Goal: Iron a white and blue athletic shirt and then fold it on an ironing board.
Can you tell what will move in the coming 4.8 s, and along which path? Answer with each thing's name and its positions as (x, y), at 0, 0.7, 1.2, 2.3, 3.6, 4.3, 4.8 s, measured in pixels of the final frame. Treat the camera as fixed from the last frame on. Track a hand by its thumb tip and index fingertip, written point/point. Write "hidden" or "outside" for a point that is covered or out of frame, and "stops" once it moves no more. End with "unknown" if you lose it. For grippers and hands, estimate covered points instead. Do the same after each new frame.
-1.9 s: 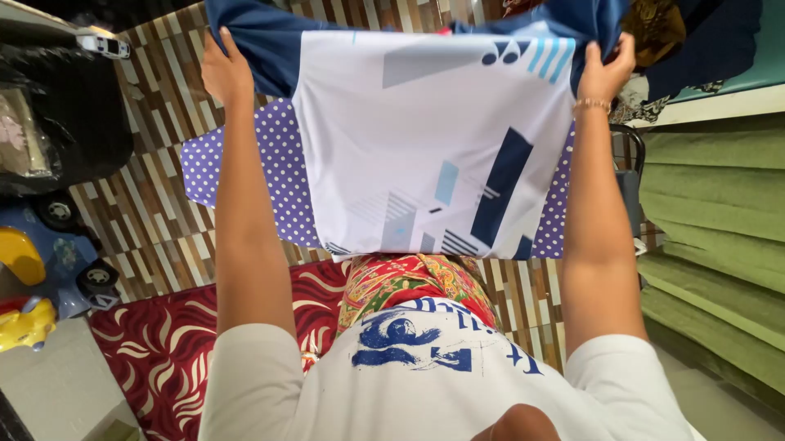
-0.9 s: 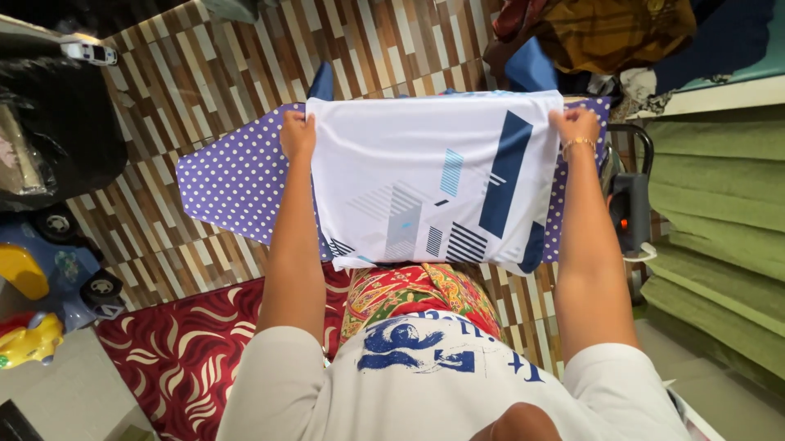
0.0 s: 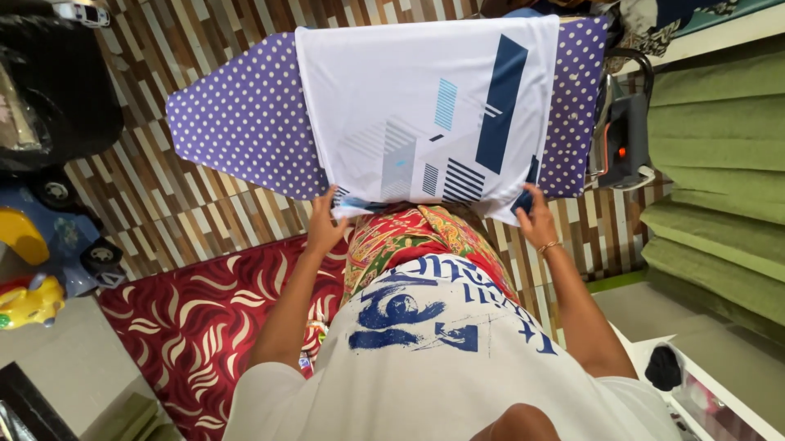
white and blue athletic shirt: (426, 116) (440, 124) (428, 110) stops
grey and silver clothes iron: (623, 140) (623, 140) (623, 140) (438, 94) (523, 85) (537, 146) (497, 163)
left hand: (344, 215)/(335, 183) (326, 236)/(326, 232) (330, 229)/(326, 229) (373, 179)/(345, 132) stops
right hand: (515, 209)/(523, 185) (555, 224)/(557, 218) (591, 168)/(602, 166) (427, 84)/(436, 98) (535, 64)/(545, 76) (545, 133)/(558, 134) (486, 183)/(513, 174)

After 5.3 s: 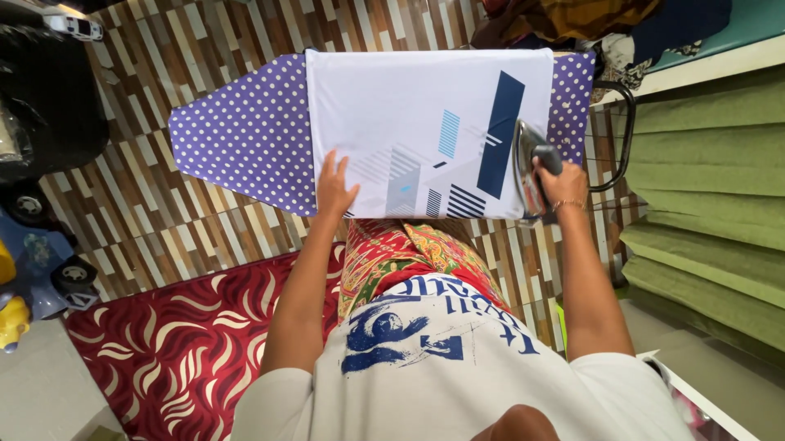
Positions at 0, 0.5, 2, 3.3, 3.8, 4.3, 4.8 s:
grey and silver clothes iron: (536, 168) (430, 137) (357, 94) (397, 171) (475, 186) (617, 168) (626, 156)
left hand: (360, 189)/(347, 154) (319, 180)/(313, 183) (287, 189)/(258, 156) (289, 193)/(261, 157) (290, 195)/(267, 163) (329, 193)/(308, 180) (338, 218)/(329, 221)
right hand: (530, 158)/(548, 170) (428, 133)/(448, 137) (378, 106)/(402, 99) (393, 195)/(417, 186) (477, 192)/(495, 186) (618, 137)/(632, 157) (512, 206)/(537, 200)

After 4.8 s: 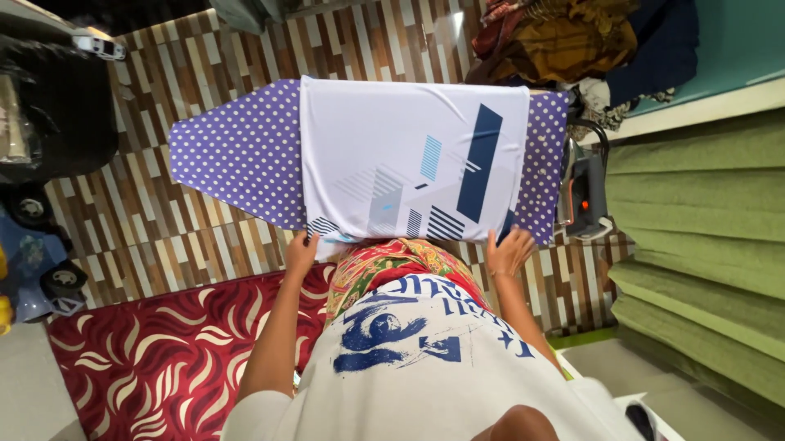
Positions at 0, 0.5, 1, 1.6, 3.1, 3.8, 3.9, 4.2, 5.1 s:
white and blue athletic shirt: (412, 162) (424, 106) (418, 122) (412, 132) stops
grey and silver clothes iron: (585, 192) (585, 192) (585, 192) (573, 158) (465, 150) (512, 113) (518, 100) (501, 131) (493, 195)
left hand: (318, 227)/(311, 230) (290, 50)/(291, 44) (292, 129)/(285, 126) (306, 185)/(291, 166) (341, 197)/(312, 162) (346, 198)/(318, 162) (346, 197)/(318, 161) (347, 197)/(318, 161) (344, 191)/(324, 161)
right hand: (489, 230)/(514, 225) (559, 75)/(542, 77) (542, 156)/(545, 161) (567, 171)/(582, 166) (474, 149)/(485, 161) (511, 112)/(533, 116) (520, 94)/(541, 106) (504, 129)/(522, 135) (499, 212)/(506, 196)

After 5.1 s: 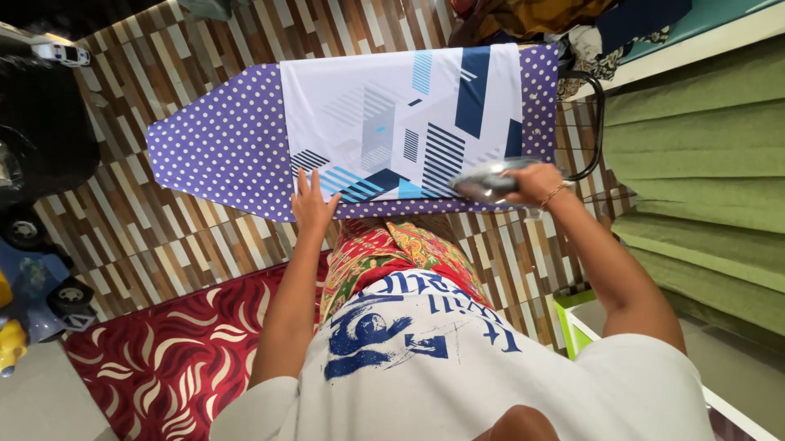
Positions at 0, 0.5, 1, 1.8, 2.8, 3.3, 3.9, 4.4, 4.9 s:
grey and silver clothes iron: (497, 183) (437, 188) (501, 158) (373, 164) (334, 183) (314, 156) (301, 126) (362, 75) (356, 169)
left hand: (340, 194)/(314, 166) (317, 187)/(312, 182) (316, 189)/(305, 181) (316, 187)/(314, 189) (225, 180)/(224, 176) (296, 193)/(246, 169) (299, 198)/(250, 164) stops
right hand: (503, 195)/(508, 177) (432, 210)/(449, 195) (509, 166)/(519, 166) (361, 179)/(383, 166) (315, 203)/(345, 191) (303, 160)/(322, 150) (291, 123)/(310, 117) (353, 66)/(376, 65) (344, 181)/(359, 171)

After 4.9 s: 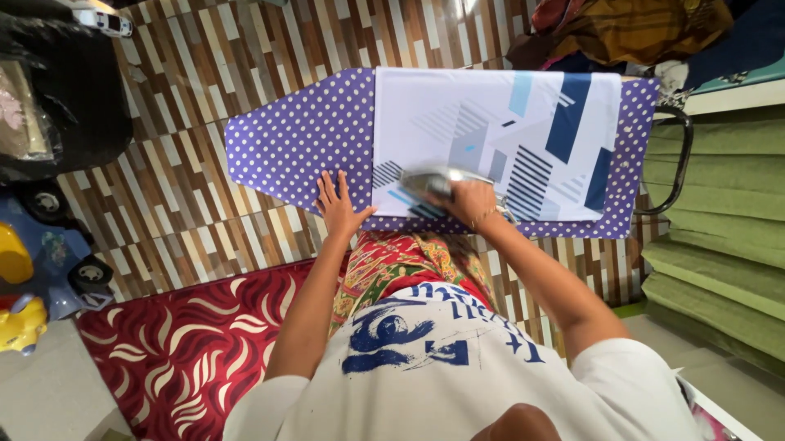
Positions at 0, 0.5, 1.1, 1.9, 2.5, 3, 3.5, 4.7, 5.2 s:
grey and silver clothes iron: (445, 189) (411, 212) (411, 186) (385, 147) (460, 206) (464, 215) (393, 186) (519, 198) (506, 190)
left hand: (379, 209)/(339, 168) (314, 177)/(301, 160) (318, 186)/(302, 166) (358, 206)/(307, 171) (361, 202)/(309, 165) (366, 214)/(356, 205) (308, 192)/(303, 187) (347, 198)/(334, 176) (343, 199)/(336, 191)
right hand: (434, 199)/(446, 190) (397, 236)/(415, 220) (393, 201)/(409, 194) (375, 152)/(393, 146) (450, 230)/(471, 215) (457, 231)/(472, 219) (372, 201)/(394, 186) (522, 207)/(533, 195) (504, 202)/(517, 195)

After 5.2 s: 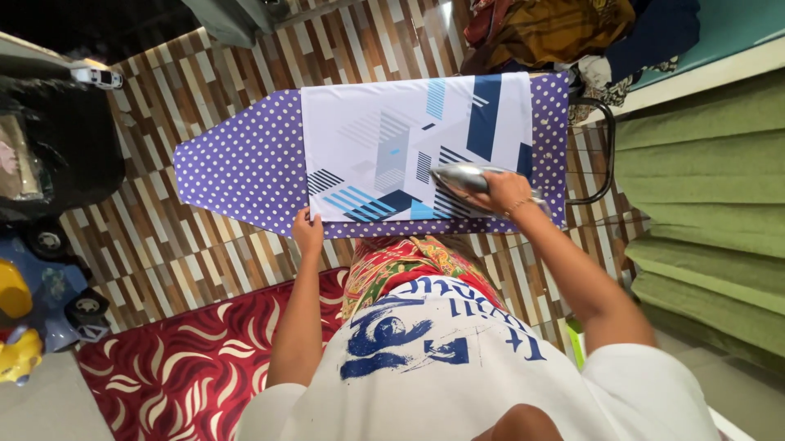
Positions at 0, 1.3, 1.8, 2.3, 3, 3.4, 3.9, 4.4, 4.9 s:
white and blue athletic shirt: (417, 147) (417, 147) (416, 133) (418, 145) outside (411, 98) (417, 141) (394, 145) (383, 138)
grey and silver clothes iron: (473, 186) (607, 166) (603, 157) stops
left hand: (318, 208)/(311, 201) (380, 223)/(371, 205) (430, 186)/(452, 154) (471, 97)/(463, 85) unknown
right hand: (471, 197)/(484, 190) (603, 149)/(639, 137) (458, 207)/(456, 199) (468, 259)/(488, 247) (644, 72)/(648, 55) (548, 204)/(541, 190) (532, 203)/(548, 191) (478, 194)/(488, 196) (506, 140)/(514, 133)

